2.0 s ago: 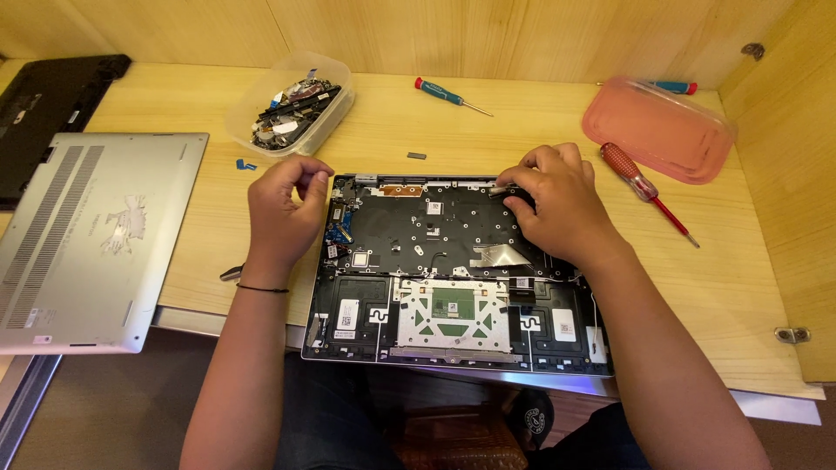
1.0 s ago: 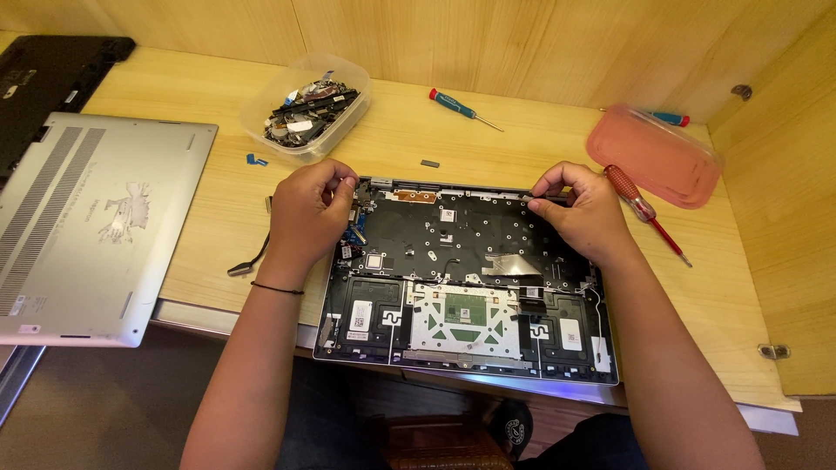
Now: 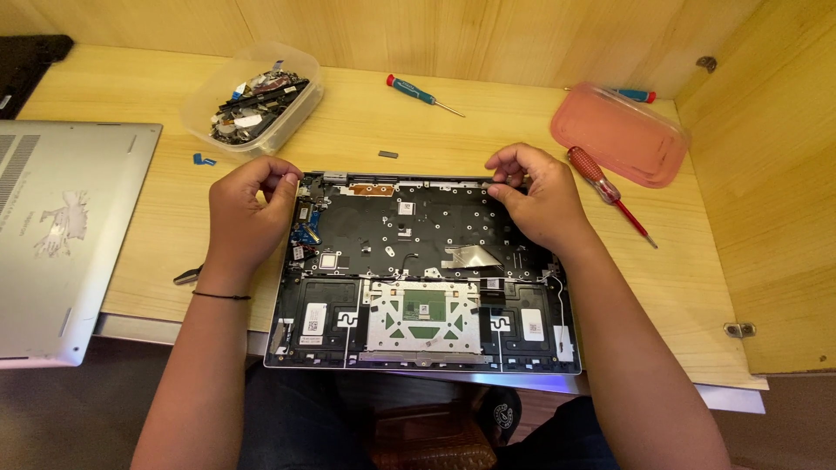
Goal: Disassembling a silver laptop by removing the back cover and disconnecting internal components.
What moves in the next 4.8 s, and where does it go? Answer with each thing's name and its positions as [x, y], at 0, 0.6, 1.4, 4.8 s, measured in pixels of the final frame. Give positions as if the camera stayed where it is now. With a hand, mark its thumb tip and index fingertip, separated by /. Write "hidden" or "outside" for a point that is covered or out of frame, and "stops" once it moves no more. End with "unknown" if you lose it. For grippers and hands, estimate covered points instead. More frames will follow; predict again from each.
black display cable with metal connector: [494, 184] [508, 175] [509, 179] [471, 191]
left hand: [289, 175]/[300, 179] [465, 192]/[478, 168] [461, 179]/[468, 177] [233, 469]/outside
right hand: [488, 191]/[488, 171] [522, 150]/[517, 140] [525, 183]/[528, 185] [494, 196]/[497, 191]

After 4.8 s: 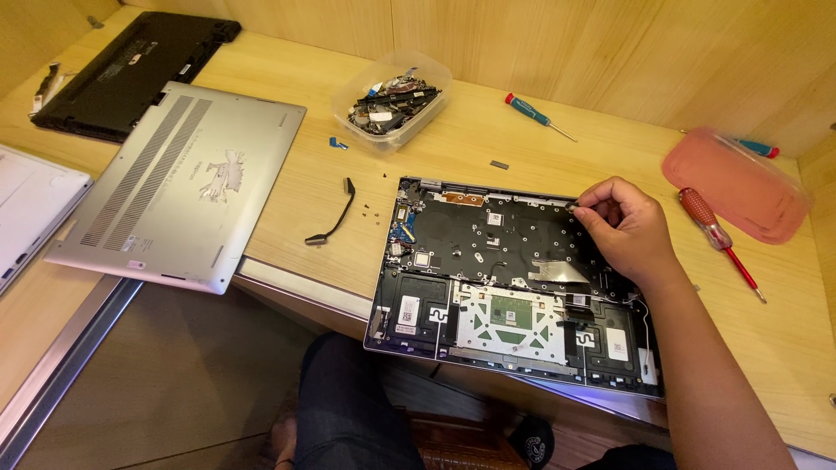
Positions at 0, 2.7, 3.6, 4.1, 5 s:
short black flex cable with two connectors: [342, 215] [413, 260] [422, 251] [447, 282] [450, 292]
black display cable with metal connector: [573, 208] [545, 205] stops
left hand: [281, 445]/[289, 450] [366, 247]/[368, 242] [373, 252]/[371, 246] [397, 278]/[399, 265] [407, 306]/[412, 287]
right hand: [581, 215]/[584, 211] outside [512, 228]/[498, 210] [491, 261]/[487, 257] [500, 258]/[491, 244]

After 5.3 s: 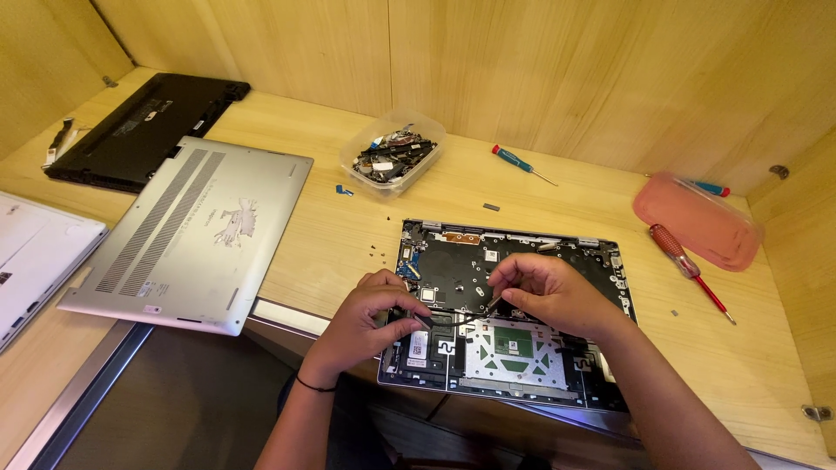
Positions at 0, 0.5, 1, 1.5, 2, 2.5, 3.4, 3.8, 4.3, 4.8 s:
short black flex cable with two connectors: [461, 320] [413, 313] [413, 294] [413, 271] [405, 271] [405, 271] [405, 270] [400, 269] [406, 269] [396, 279]
left hand: [422, 325]/[426, 315] [412, 313]/[415, 305] [400, 291]/[401, 276] [380, 274]/[380, 271] [386, 278]/[388, 269] [385, 279]/[387, 268] [385, 278]/[386, 267] [384, 284]/[386, 268] [383, 288]/[386, 264] [383, 280]/[381, 289]
right hand: [502, 295]/[491, 287] [424, 315]/[427, 326] [423, 301]/[423, 304] [421, 264]/[426, 266] [415, 268]/[422, 269] [415, 268]/[422, 270] [414, 270]/[421, 272] [409, 268]/[420, 272] [422, 266]/[425, 271] [405, 278]/[406, 283]

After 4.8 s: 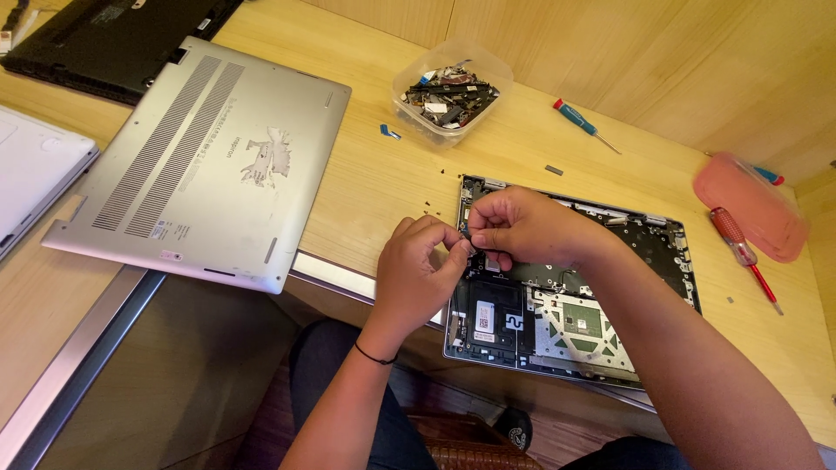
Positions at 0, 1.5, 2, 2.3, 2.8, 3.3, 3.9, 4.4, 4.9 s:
short black flex cable with two connectors: [472, 244] [474, 234] [472, 231] [472, 231] [469, 230] [468, 229] [466, 227] [470, 230] [470, 234]
left hand: [465, 245]/[461, 254] [456, 247]/[465, 232] [457, 250]/[464, 229] [455, 251]/[464, 230] [456, 254]/[462, 228] [455, 255]/[460, 228] [455, 256]/[456, 223] [454, 256]/[458, 224] [455, 258]/[459, 232]
right hand: [474, 242]/[477, 249] [485, 231]/[492, 237] [480, 235]/[490, 241] [479, 235]/[490, 240] [476, 234]/[484, 242] [477, 236]/[490, 248] [476, 235]/[489, 244] [476, 229]/[493, 241] [489, 236]/[494, 249]

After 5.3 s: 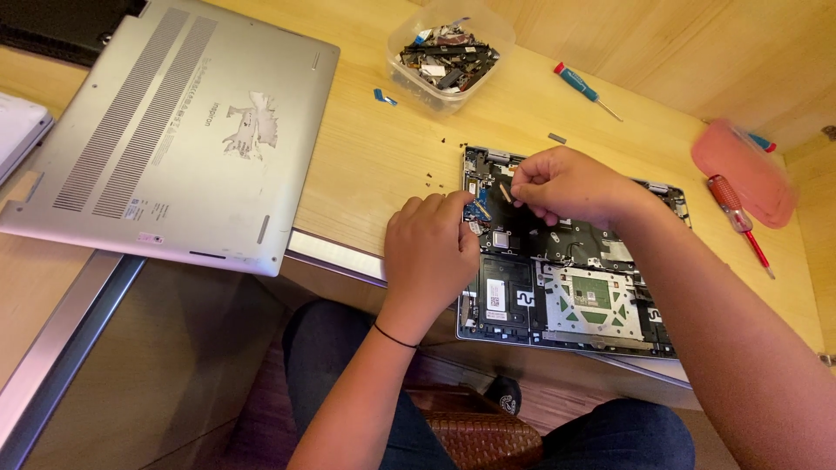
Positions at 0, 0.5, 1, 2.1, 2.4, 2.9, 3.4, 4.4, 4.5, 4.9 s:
opened silver laptop chassis: [581, 252] [581, 252] [594, 295] [614, 387] [637, 302] [617, 276] [603, 274] stops
short black flex cable with two connectors: [508, 195] [549, 178] [582, 189] [652, 175] [685, 168] [521, 179] [501, 209] [501, 228] stops
left hand: [464, 227]/[468, 197] [471, 311]/[462, 298] [499, 366]/[492, 329] [445, 366]/[461, 336] [459, 298]/[477, 277] [489, 323]/[474, 292] [498, 330]/[491, 303] [522, 355]/[511, 349] stops
right hand: [516, 193]/[514, 205] [559, 176]/[560, 182] [594, 190]/[593, 198] [745, 313]/[754, 333] [727, 165]/[718, 191] [530, 175]/[537, 188] [510, 208]/[519, 221] [512, 226]/[525, 234] stops

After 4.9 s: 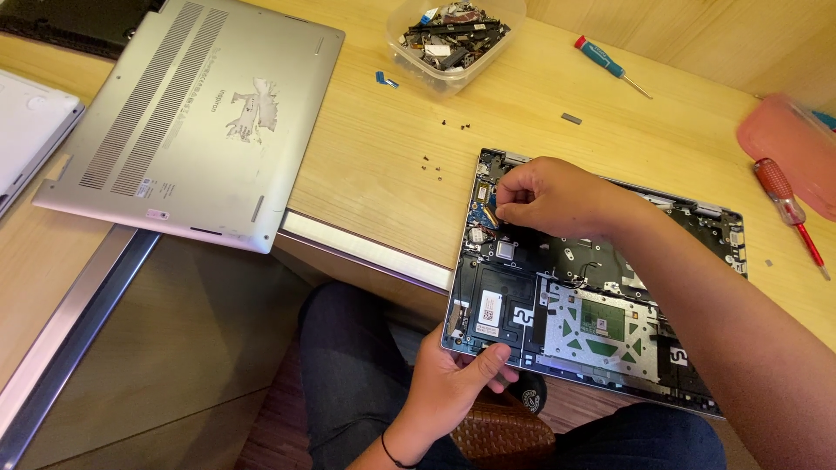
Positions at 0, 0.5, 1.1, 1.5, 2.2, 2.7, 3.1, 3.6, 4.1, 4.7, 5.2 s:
short black flex cable with two connectors: [491, 215] [490, 215] [488, 215] [491, 214] [488, 215] [483, 215] [494, 213] [501, 216] [506, 223] [488, 218] [489, 216]
left hand: [507, 350]/[497, 338] [507, 350]/[495, 342] [465, 339]/[457, 353] [445, 327]/[430, 320] [465, 226]/[481, 218] [475, 217]/[479, 202] [489, 214]/[487, 196] [497, 216]/[496, 190] [499, 221]/[501, 209] [468, 215]/[478, 209] [466, 227]/[482, 216]
right hand: [497, 212]/[510, 226] [496, 214]/[512, 222] [494, 212]/[506, 225] [505, 215]/[514, 223] [497, 214]/[507, 221] [494, 215]/[498, 226] [500, 215]/[499, 220] [504, 222]/[496, 227] [508, 227]/[508, 225] [493, 217]/[498, 222] [492, 214]/[499, 222]

